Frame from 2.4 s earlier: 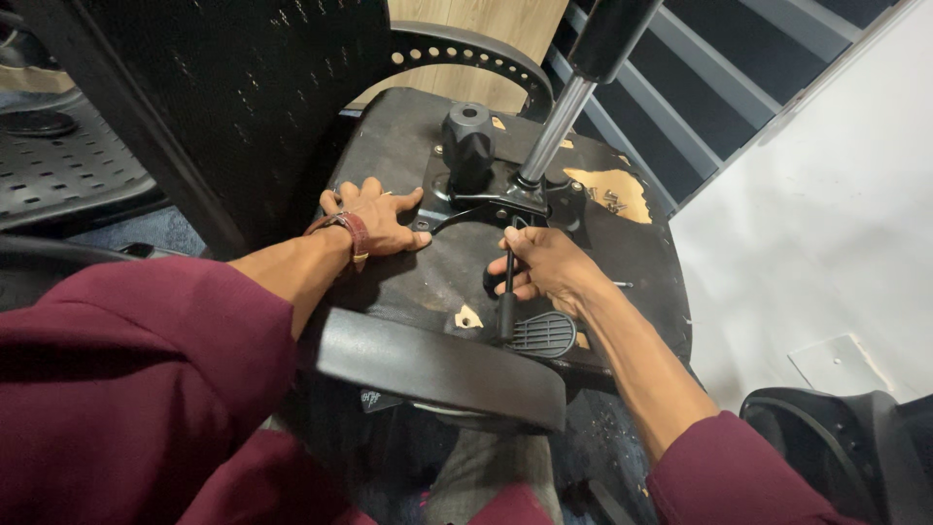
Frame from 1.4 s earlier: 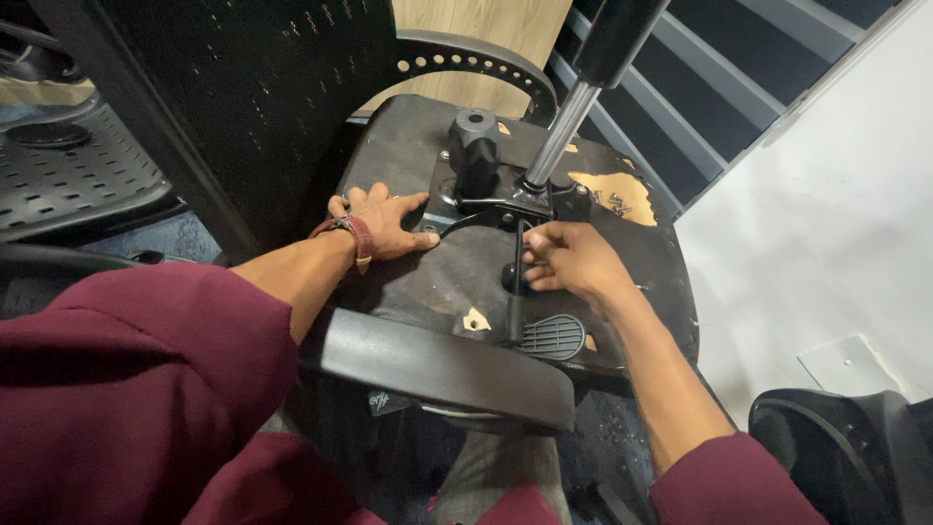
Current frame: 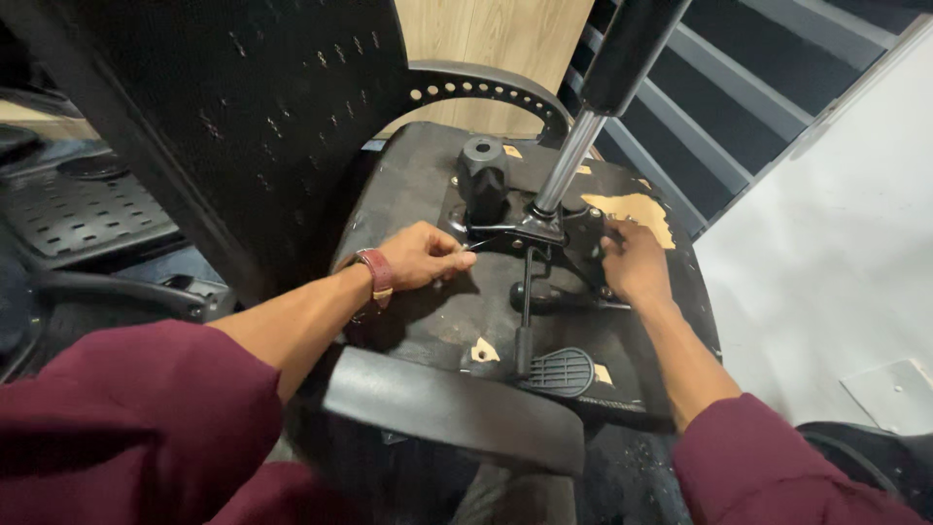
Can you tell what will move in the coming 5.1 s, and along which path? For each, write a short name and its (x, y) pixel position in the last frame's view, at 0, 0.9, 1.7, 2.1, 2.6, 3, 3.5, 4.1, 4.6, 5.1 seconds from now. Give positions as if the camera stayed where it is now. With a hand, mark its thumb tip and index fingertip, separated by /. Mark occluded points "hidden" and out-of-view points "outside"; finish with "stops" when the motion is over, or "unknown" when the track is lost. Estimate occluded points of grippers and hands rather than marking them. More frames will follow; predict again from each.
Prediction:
small metal screw: (472, 249) (559, 284) (562, 285) (562, 284) (563, 284) (564, 283) (563, 280) hidden hidden hidden
small metal washer: hidden hidden hidden hidden hidden hidden hidden hidden (454, 237) (434, 253)
left hand: (475, 259)/(461, 275) (557, 291)/(545, 281) (559, 294)/(548, 283) (560, 292)/(549, 282) (559, 292)/(548, 283) (560, 291)/(548, 283) (560, 290)/(548, 279) (511, 225)/(513, 216) (397, 233)/(405, 238) (424, 265)/(423, 244)
right hand: (606, 241)/(609, 223) (601, 260)/(602, 216) (618, 237)/(631, 227) (622, 240)/(624, 236) (615, 235)/(622, 224) (616, 235)/(620, 229) (621, 232)/(621, 224) (583, 210)/(581, 210) (455, 238)/(457, 236) (436, 250)/(435, 239)

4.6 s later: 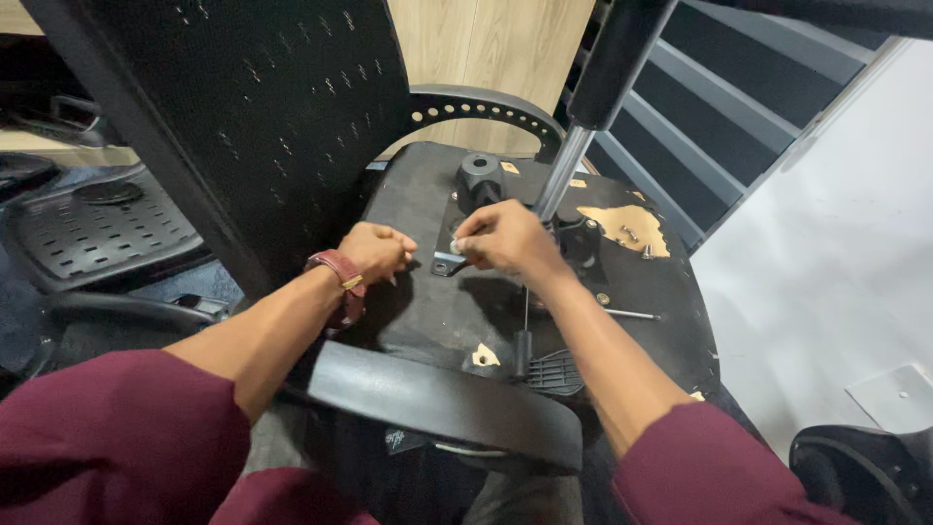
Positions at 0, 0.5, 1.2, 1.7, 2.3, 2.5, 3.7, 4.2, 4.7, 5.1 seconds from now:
black-handled screwdriver: (589, 309) (589, 309) (589, 309) (589, 309) (589, 309) (589, 309) (571, 300) (614, 278) (569, 125) (545, 204)
small metal washer: (458, 246) (439, 262) stops
left hand: (403, 245)/(412, 249) (430, 274)/(428, 255) (428, 274)/(430, 258) (429, 274)/(432, 255) (430, 273)/(433, 256) (431, 273)/(433, 256) (430, 273)/(417, 237) (408, 241)/(405, 230) (415, 218)/(417, 214) (409, 207)/(418, 219)
right hand: (459, 247)/(461, 245) (442, 259)/(440, 249) (463, 262)/(444, 249) (463, 263)/(445, 250) (463, 265)/(446, 249) (464, 264)/(446, 251) (552, 319)/(538, 278) (578, 299)/(556, 264) (541, 130)/(585, 82) (562, 187)/(594, 191)

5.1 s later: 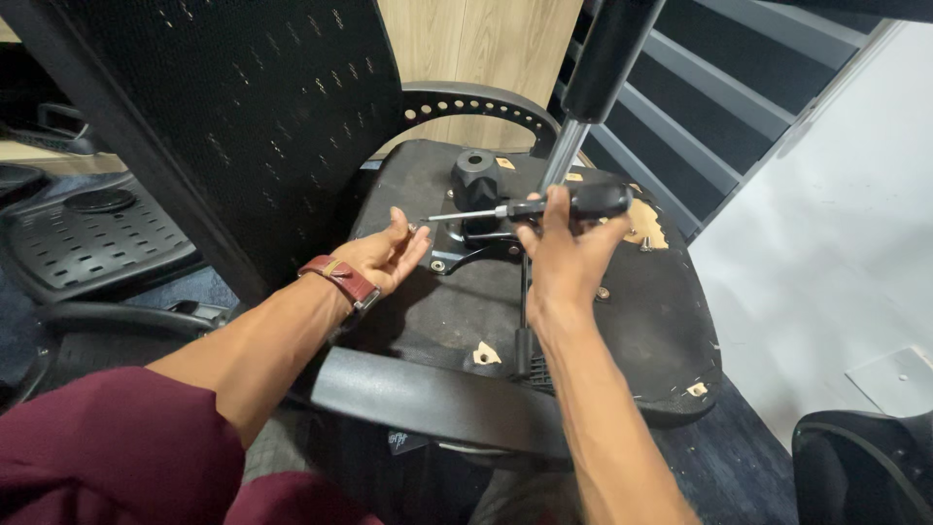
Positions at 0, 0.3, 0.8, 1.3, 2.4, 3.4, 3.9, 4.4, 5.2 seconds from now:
black-handled screwdriver: (536, 209) (531, 222) (518, 224) (518, 219) (529, 176) (535, 183) (538, 179) (536, 169) (497, 164)
small metal screw: (413, 226) (421, 226) (419, 229) (417, 221) (430, 243) (427, 240) (436, 234) (450, 241) (439, 245)
left hand: (401, 211)/(411, 223) (407, 212)/(419, 221) (411, 212)/(421, 227) (409, 204)/(418, 218) (438, 252)/(438, 239) (423, 247)/(427, 237) (435, 243)/(432, 235) (454, 257)/(452, 229) (440, 251)/(447, 212)
right hand: (554, 190)/(586, 193) (548, 210)/(597, 210) (519, 225)/(568, 204) (511, 209)/(577, 208) (508, 165)/(580, 132) (521, 174)/(588, 140) (523, 173)/(593, 127) (509, 171)/(597, 99) (487, 164)/(538, 80)

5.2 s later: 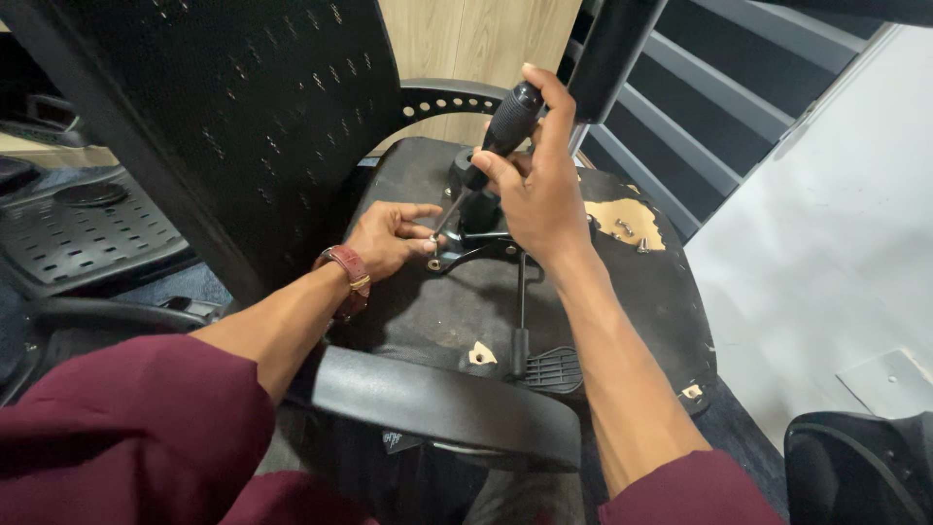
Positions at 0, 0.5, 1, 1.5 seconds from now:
right hand: (479, 158)/(531, 71) (472, 159)/(512, 82) (471, 167)/(509, 91) (467, 168)/(492, 94)

